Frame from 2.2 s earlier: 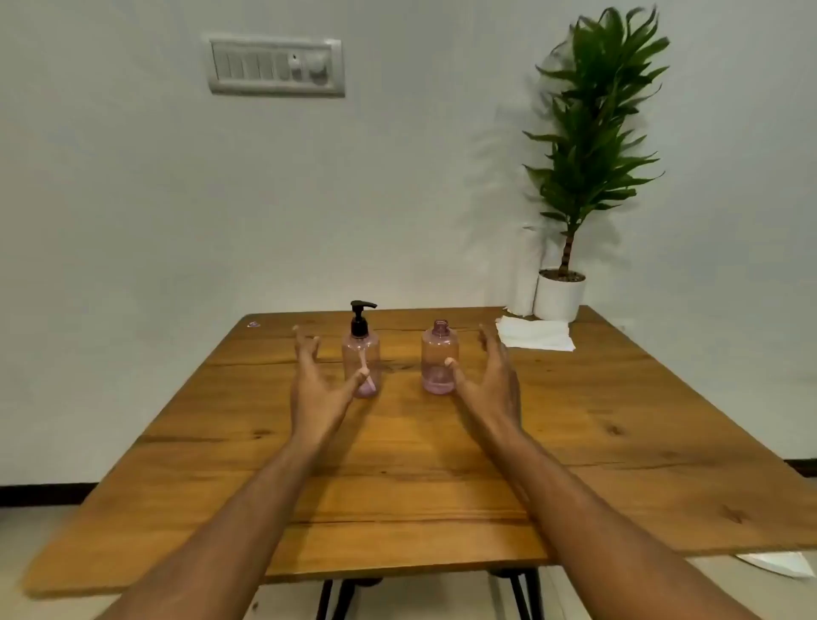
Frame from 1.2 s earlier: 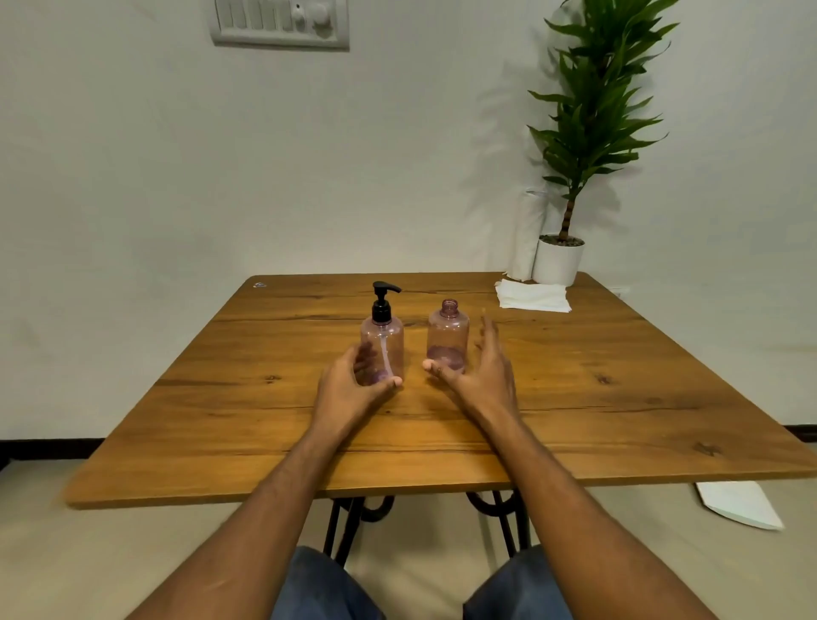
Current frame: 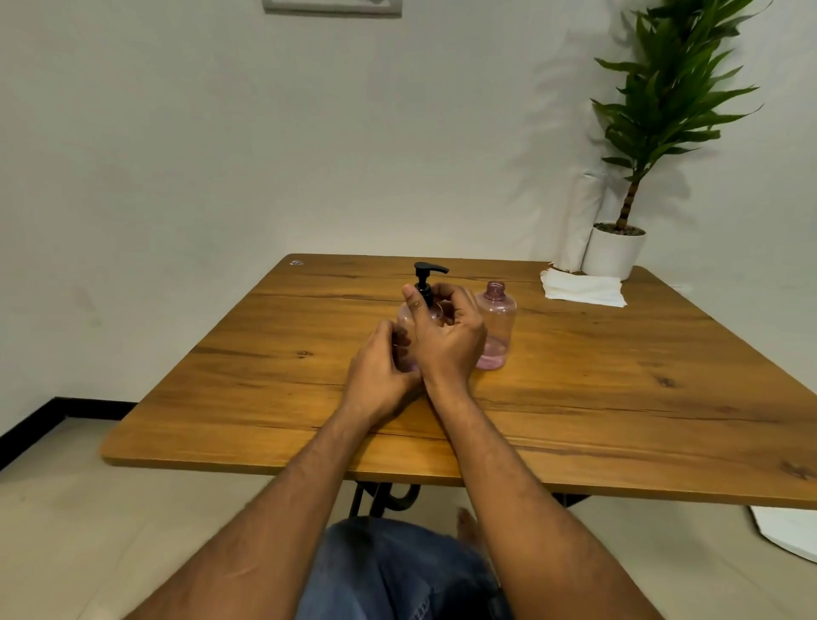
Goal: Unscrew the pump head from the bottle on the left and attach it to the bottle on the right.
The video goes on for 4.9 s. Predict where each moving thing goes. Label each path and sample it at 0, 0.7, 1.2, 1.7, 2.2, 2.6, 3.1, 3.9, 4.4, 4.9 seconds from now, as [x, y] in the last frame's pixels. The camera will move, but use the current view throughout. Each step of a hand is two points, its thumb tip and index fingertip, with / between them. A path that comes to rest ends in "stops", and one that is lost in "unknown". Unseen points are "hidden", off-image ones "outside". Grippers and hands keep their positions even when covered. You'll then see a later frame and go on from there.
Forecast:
black pump head with tube: [425, 284] [418, 280] [417, 281] [416, 284] [417, 283] [416, 281] [415, 280] [450, 231] [536, 183] [554, 195]
left hand: [429, 368]/[410, 337] [428, 374]/[411, 337] [430, 372]/[410, 333] [427, 372]/[408, 334] [427, 371]/[411, 334] [425, 373]/[409, 335] [428, 372]/[408, 332] [430, 370]/[405, 330] [453, 359]/[366, 281] [506, 348]/[461, 291]
right hand: [412, 286]/[428, 288] [407, 287]/[422, 277] [418, 292]/[435, 275] [405, 298]/[434, 286] [409, 299]/[428, 291] [403, 297]/[428, 289] [402, 296]/[424, 285] [438, 250]/[449, 242] [523, 198]/[527, 198] [542, 210]/[546, 208]

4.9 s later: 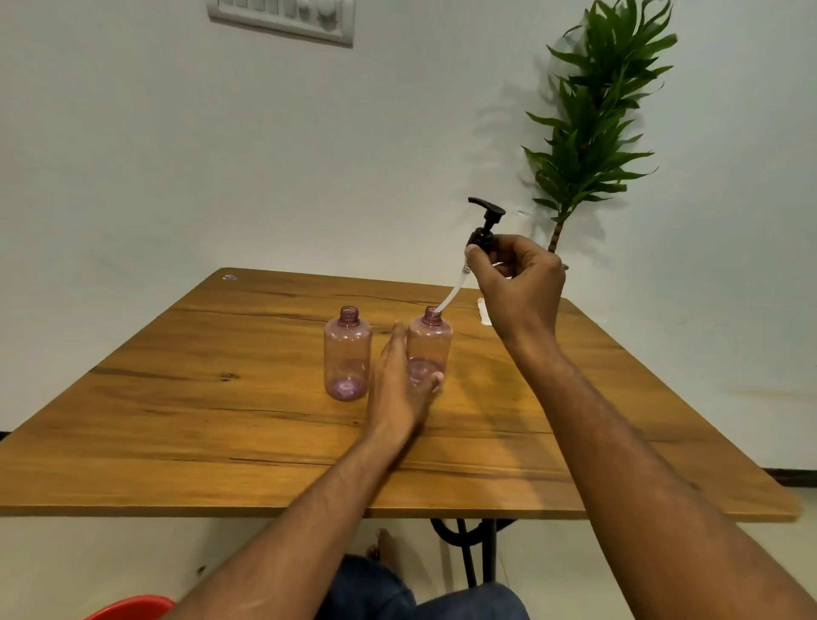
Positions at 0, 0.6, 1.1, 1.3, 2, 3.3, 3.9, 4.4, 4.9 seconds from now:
black pump head with tube: [485, 230] [438, 298] [440, 299] [437, 299] [438, 300] [439, 297] [438, 298] [433, 299] [432, 303]
left hand: [441, 373]/[399, 316] [440, 377]/[409, 326] [436, 374]/[408, 324] [438, 372]/[410, 325] [437, 372]/[410, 322] [437, 373]/[411, 325] [444, 373]/[414, 333] [433, 365]/[421, 330] [443, 372]/[421, 330]
right hand: [474, 243]/[478, 242] [425, 315]/[442, 317] [425, 302]/[445, 305] [429, 309]/[439, 311] [432, 311]/[441, 297] [425, 308]/[426, 299] [424, 310]/[424, 302] [419, 310]/[421, 302] [434, 285]/[427, 277]

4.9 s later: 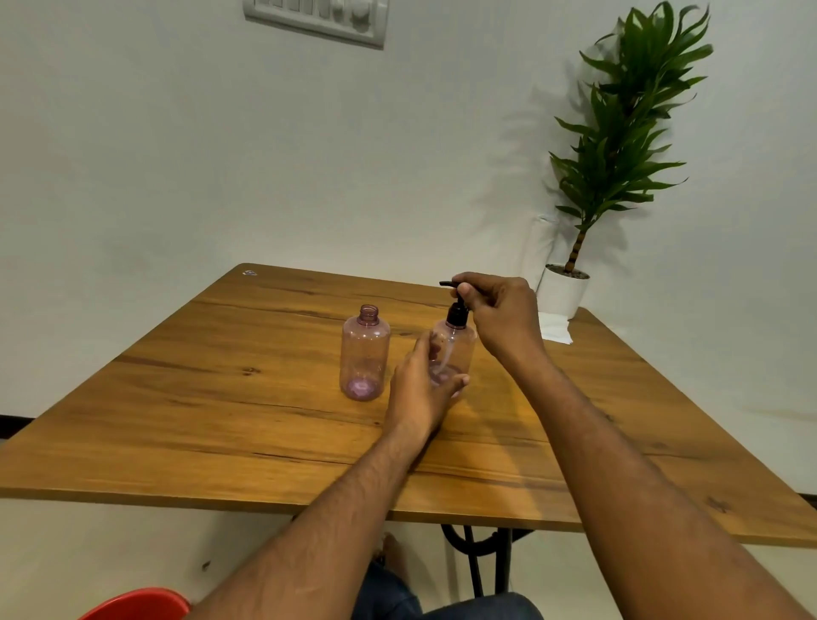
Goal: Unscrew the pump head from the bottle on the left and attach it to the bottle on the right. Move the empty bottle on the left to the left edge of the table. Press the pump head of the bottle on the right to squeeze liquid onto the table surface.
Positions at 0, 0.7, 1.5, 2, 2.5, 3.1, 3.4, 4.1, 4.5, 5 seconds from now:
translucent pink plastic bottle: [364, 355] [364, 355] [364, 355] [364, 355] [314, 347] [61, 395] [85, 397] stops
translucent pink plastic bottle with liquid: [451, 357] [453, 358] [436, 321] [435, 320] [435, 320] [435, 320] [435, 320] [421, 341] stops
black pump head with tube: [458, 306] [461, 307] [442, 278] [444, 277] [444, 277] [444, 277] [444, 277] [432, 292] stops
left hand: [465, 376]/[445, 332] [462, 378]/[429, 329] [433, 359]/[416, 307] [350, 368]/[353, 345] [261, 316]/[293, 310] outside [326, 396]/[325, 360] [334, 387]/[334, 370] stops
right hand: [461, 287]/[454, 278] [486, 356]/[462, 357] [450, 342]/[446, 318] [415, 362]/[432, 326] [326, 359]/[336, 314] [118, 416]/[155, 346] [408, 311]/[438, 268] [397, 332]/[446, 263] [402, 333]/[445, 270] [404, 332]/[443, 277]

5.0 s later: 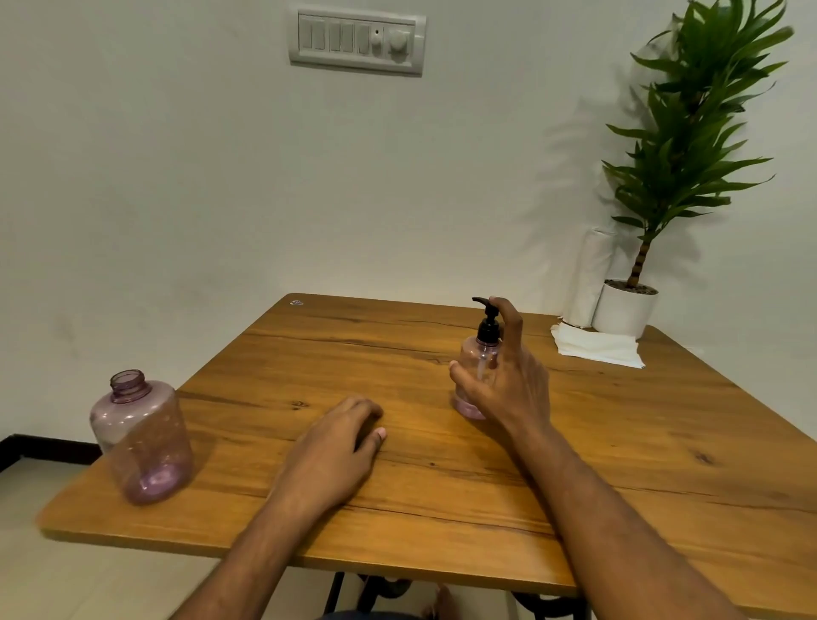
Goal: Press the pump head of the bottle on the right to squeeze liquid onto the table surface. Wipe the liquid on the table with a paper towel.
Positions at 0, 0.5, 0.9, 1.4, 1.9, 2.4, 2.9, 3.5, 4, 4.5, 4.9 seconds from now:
translucent pink plastic bottle with liquid: [477, 375] [478, 376] [478, 375] [479, 375] [479, 378] [706, 423] [691, 423] [672, 423] stops
black pump head with tube: [489, 322] [490, 322] [489, 322] [491, 321] [484, 323] [719, 363] stops
white paper towel sheet: [597, 345] [597, 345] [597, 345] [597, 345] [597, 345] [597, 345] [597, 345] [591, 342] [575, 338] [545, 311] [421, 416]
left hand: [385, 423]/[385, 400] [386, 424]/[385, 401] [387, 425]/[386, 402] [387, 425]/[387, 402] [463, 370]/[479, 372] [692, 394]/[708, 422] [439, 392]/[449, 381] [424, 385]/[433, 380] [423, 386]/[431, 380] [428, 384]/[435, 377] [387, 430]/[386, 399]
right hand: [457, 361]/[498, 301] [459, 363]/[499, 302] [460, 365]/[498, 301] [450, 366]/[506, 308] [458, 379]/[493, 334] [668, 410]/[733, 381] [657, 343]/[685, 327] [551, 339]/[568, 334] [588, 306]/[593, 308] [572, 260]/[567, 261] [422, 408]/[410, 391]

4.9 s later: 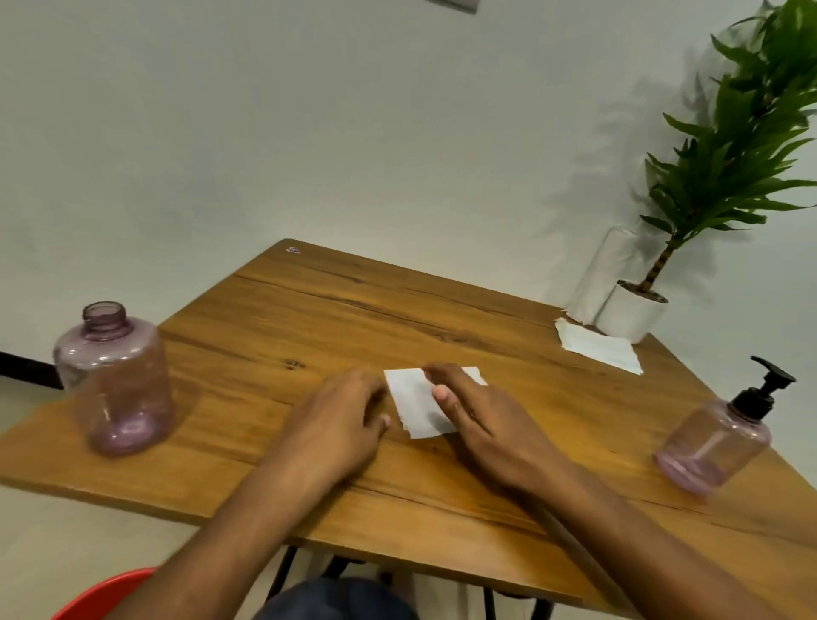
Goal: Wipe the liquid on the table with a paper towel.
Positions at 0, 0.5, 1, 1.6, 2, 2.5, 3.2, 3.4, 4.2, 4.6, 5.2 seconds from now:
white paper towel sheet: [431, 399] [471, 351] [467, 341] [465, 340] [349, 322] [428, 333] [451, 363] [412, 422] [405, 325] [367, 327] [345, 305]
left hand: [389, 407]/[390, 373] [376, 408]/[368, 358] [368, 389]/[348, 349] [356, 407]/[353, 356] [351, 400]/[341, 341] [343, 406]/[330, 342] [370, 380]/[342, 353] [373, 383]/[351, 357] [343, 355]/[306, 324] [370, 381]/[336, 347] [366, 384]/[338, 353]
right hand: [435, 392]/[418, 369] [437, 347]/[439, 333] [465, 341]/[460, 327] [461, 347]/[454, 330] [332, 330]/[325, 316] [406, 334]/[402, 322] [420, 371]/[417, 348] [387, 461]/[367, 422] [407, 323]/[399, 313] [353, 340]/[340, 327] [314, 313]/[316, 301]

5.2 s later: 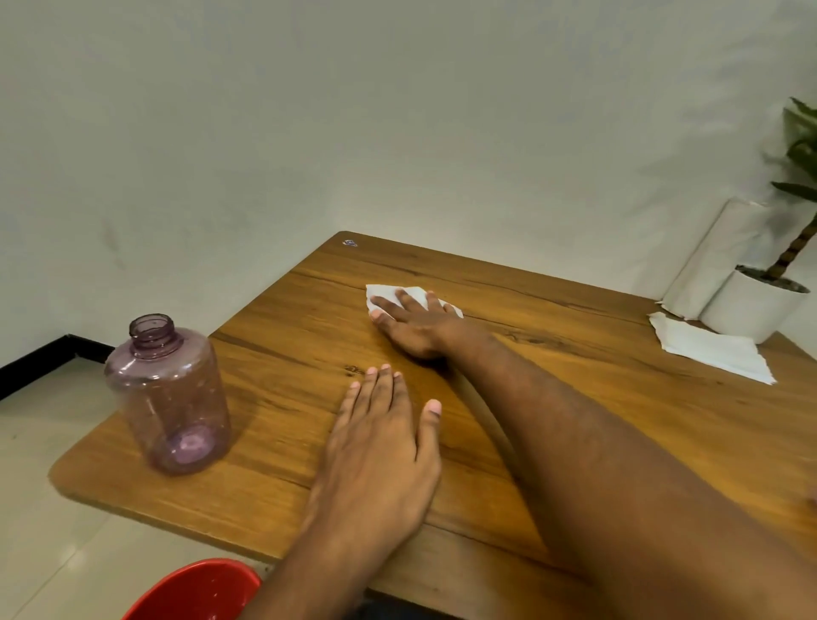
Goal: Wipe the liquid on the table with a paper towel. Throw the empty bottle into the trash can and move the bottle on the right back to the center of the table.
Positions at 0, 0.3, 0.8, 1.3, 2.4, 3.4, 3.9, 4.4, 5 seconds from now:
white paper towel sheet: [407, 302] [441, 359] [464, 356] [481, 334] [535, 387] [565, 355] [528, 525] [489, 505] outside
left hand: [437, 398]/[403, 357] [436, 391]/[396, 348] [439, 393]/[390, 344] [442, 407]/[408, 359] [433, 419]/[406, 366] [436, 421]/[409, 370] [495, 489]/[472, 440] [456, 511]/[447, 472] outside
right hand: [375, 310]/[376, 297] [412, 387]/[406, 350] [458, 351]/[465, 334] [472, 339]/[473, 319] [539, 400]/[524, 364] [561, 365]/[556, 340] [565, 525]/[537, 472] [526, 529]/[525, 508] outside/[139, 615]

